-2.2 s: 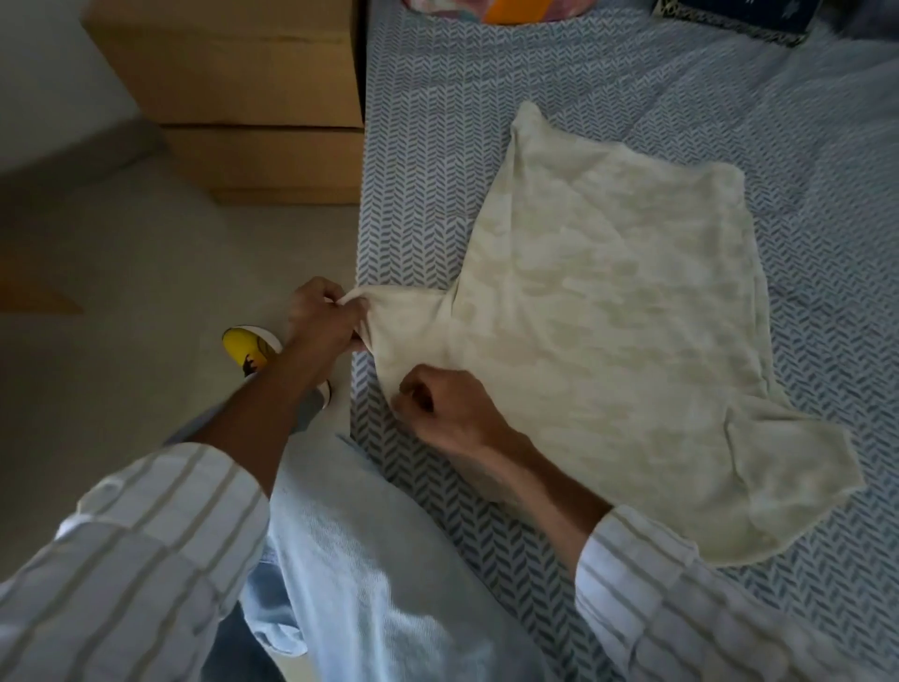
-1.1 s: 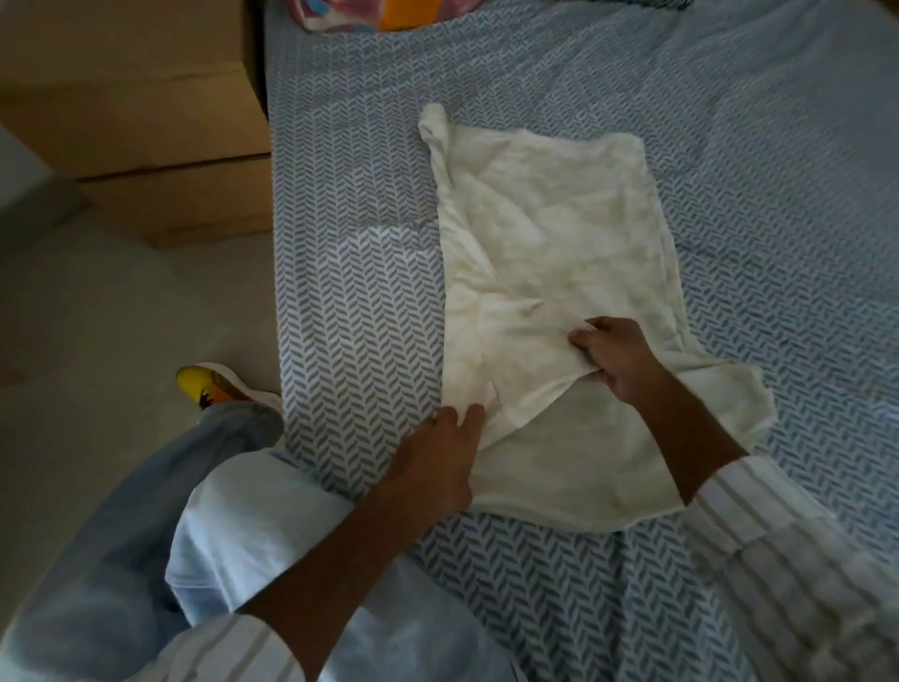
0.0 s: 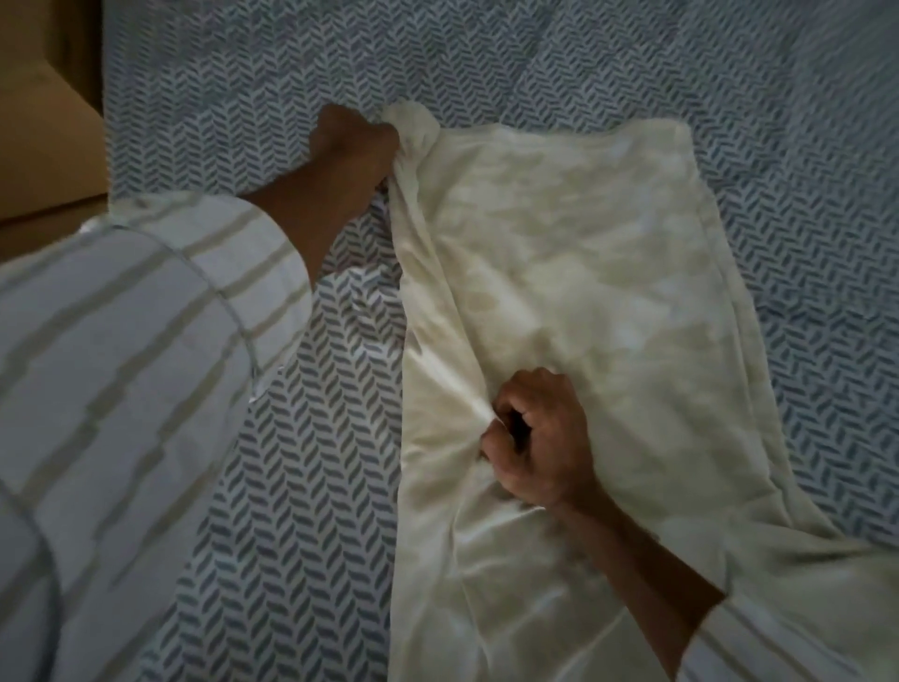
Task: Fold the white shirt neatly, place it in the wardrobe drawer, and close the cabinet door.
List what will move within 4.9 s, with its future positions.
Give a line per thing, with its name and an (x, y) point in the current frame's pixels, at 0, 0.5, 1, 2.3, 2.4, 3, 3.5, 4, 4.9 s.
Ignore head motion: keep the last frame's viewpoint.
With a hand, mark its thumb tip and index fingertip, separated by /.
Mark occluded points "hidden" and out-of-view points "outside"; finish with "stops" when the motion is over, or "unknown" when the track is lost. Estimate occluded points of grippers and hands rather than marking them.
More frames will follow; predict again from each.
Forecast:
white t-shirt: (590, 408) (596, 407) (599, 545) (589, 574) (566, 584) (543, 557) (546, 481) (532, 449) (530, 378)
left hand: (388, 136)/(347, 136) (466, 157)/(470, 149) outside/(414, 630) (560, 621)/(571, 634) (490, 555)/(547, 604) (506, 543)/(473, 489) (538, 497)/(501, 497) (530, 497)/(491, 497) (475, 147)/(455, 150)
right hand: (492, 419)/(508, 424) (515, 407)/(526, 413) (499, 426)/(537, 421) (676, 607)/(713, 572) (590, 664)/(613, 612) outside/(598, 672) (611, 218)/(620, 221) (516, 162)/(509, 175) (578, 166)/(592, 176)

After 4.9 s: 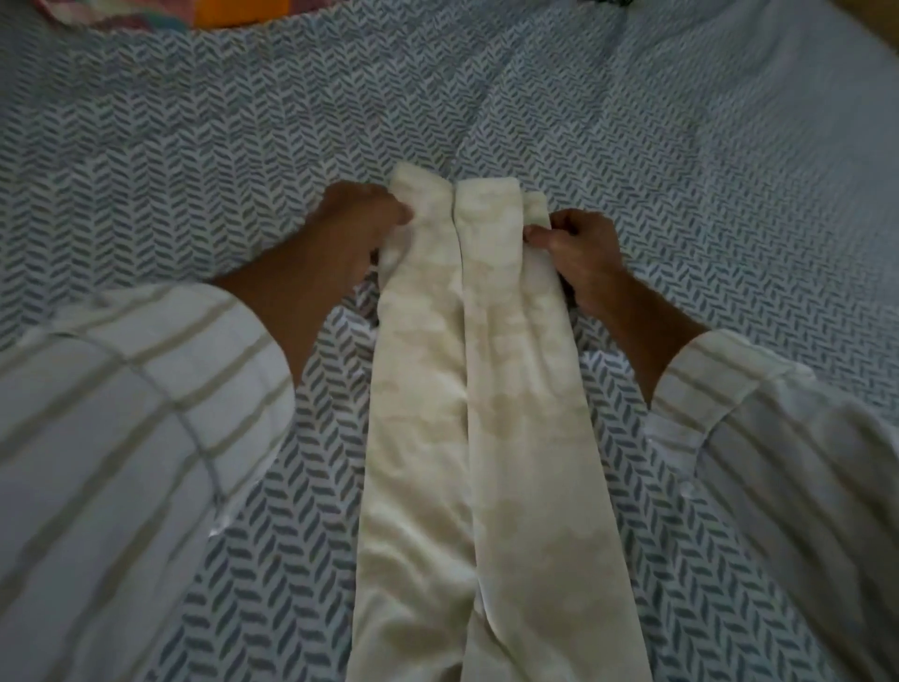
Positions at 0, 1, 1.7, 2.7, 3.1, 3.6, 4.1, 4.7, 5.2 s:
white t-shirt: (485, 450) (498, 566) outside outside outside outside outside hidden hidden
left hand: (418, 208)/(396, 209) (408, 339)/(397, 335) outside outside outside outside outside unknown
right hand: (522, 230)/(535, 240) (544, 333)/(554, 336) outside outside outside outside outside unknown

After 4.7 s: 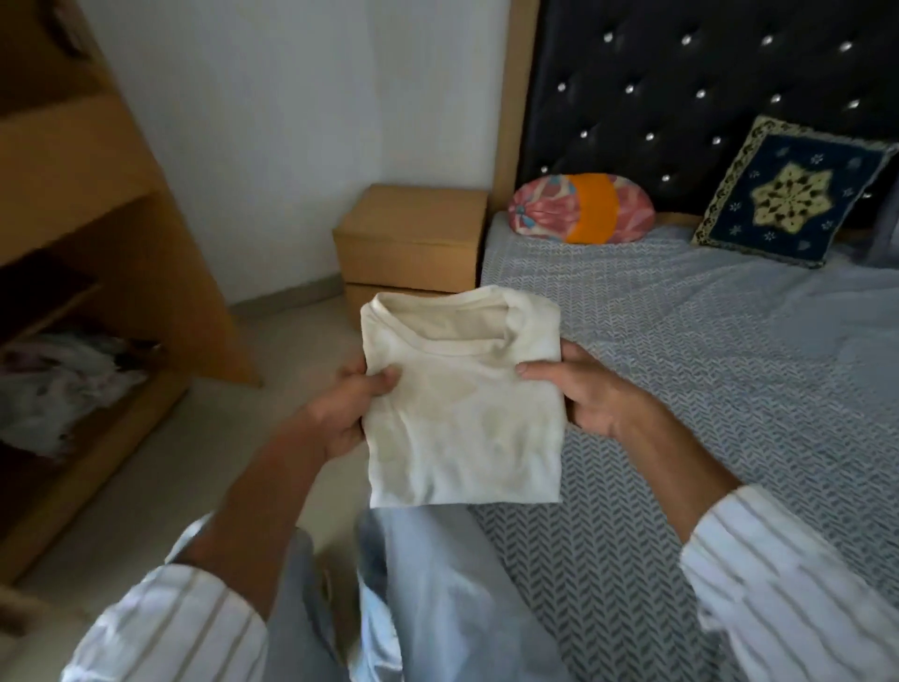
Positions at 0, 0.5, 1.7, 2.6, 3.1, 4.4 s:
white t-shirt: (464, 401) (214, 345) outside outside outside outside
wooden wardrobe drawer: (67, 169) (67, 169) (67, 169) (67, 169) outside outside
left hand: (399, 371)/(402, 352) (144, 334)/(153, 323) outside outside outside outside
right hand: (509, 374)/(500, 350) (249, 308)/(247, 297) outside outside outside outside

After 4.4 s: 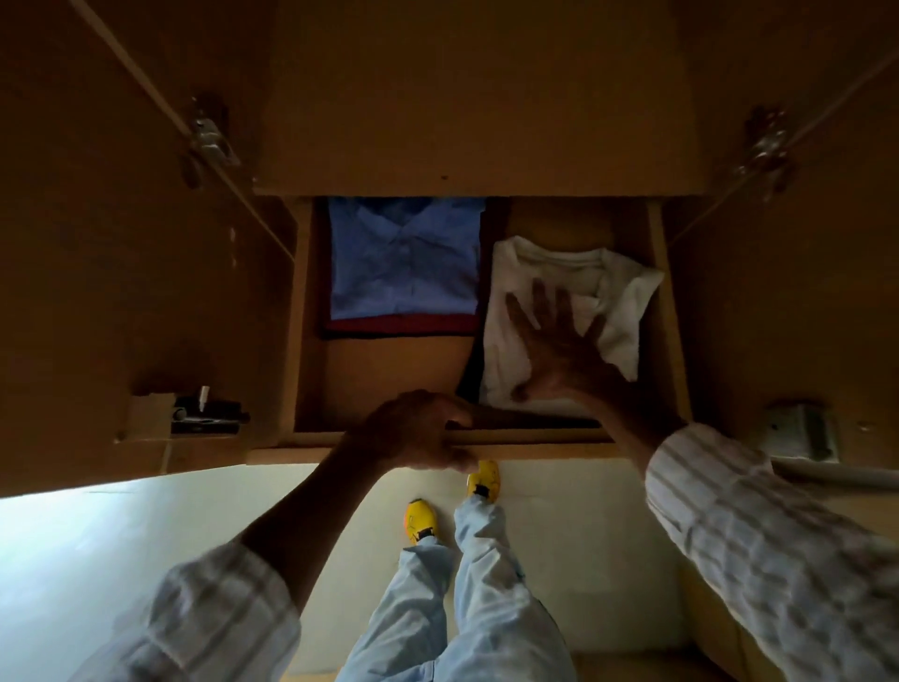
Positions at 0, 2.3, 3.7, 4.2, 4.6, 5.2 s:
wooden wardrobe drawer: (478, 352) (484, 267) (429, 214) stops
wooden wardrobe door with handle and keyhole: (801, 309) (801, 309) (801, 309) outside outside outside
left hand: (483, 467)/(472, 431) (466, 268)/(467, 183) (564, 279)/(561, 228) outside outside outside
right hand: (508, 396)/(515, 293) (593, 204)/(597, 178) (645, 335)/(650, 296) outside (802, 407)/(831, 374) (587, 129)/(578, 157)

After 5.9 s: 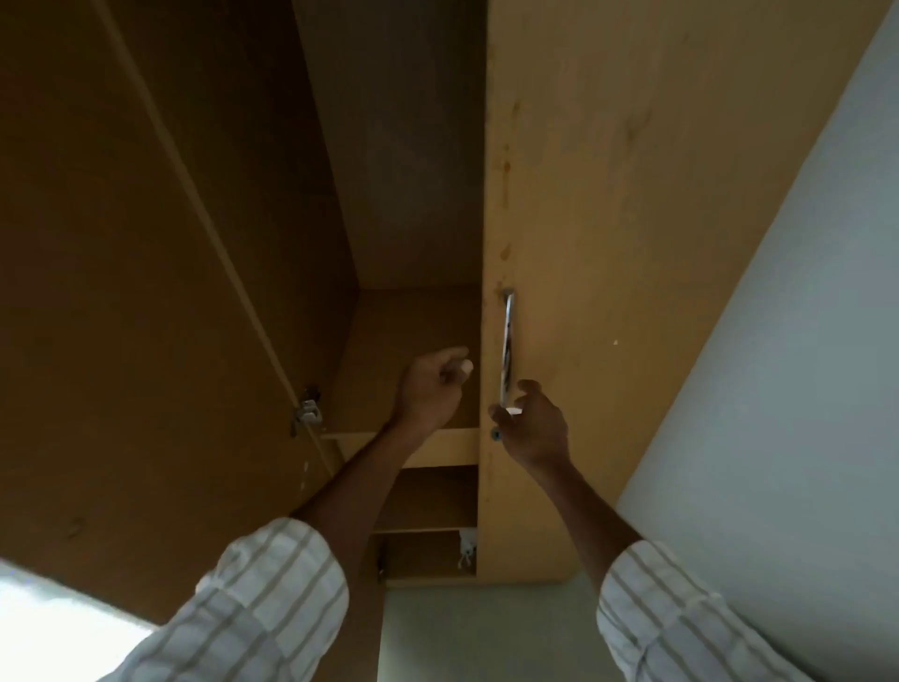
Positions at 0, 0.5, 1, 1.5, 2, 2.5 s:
wooden wardrobe door with handle and keyhole: (632, 267) (632, 267) (632, 267) (632, 267) (632, 267) (609, 276)
wooden wardrobe door with handle and inner latch: (126, 323) (126, 323) (193, 367) (304, 313) (341, 227) (369, 217)
left hand: (469, 360)/(472, 346) outside (96, 592)/(110, 578) (305, 550)/(305, 548) (449, 400)/(436, 408) (455, 366)/(442, 378)
right hand: (493, 404)/(511, 389) (284, 604)/(264, 588) (36, 618)/(115, 587) (301, 537)/(313, 546) (495, 387)/(526, 353) (496, 376)/(505, 339)

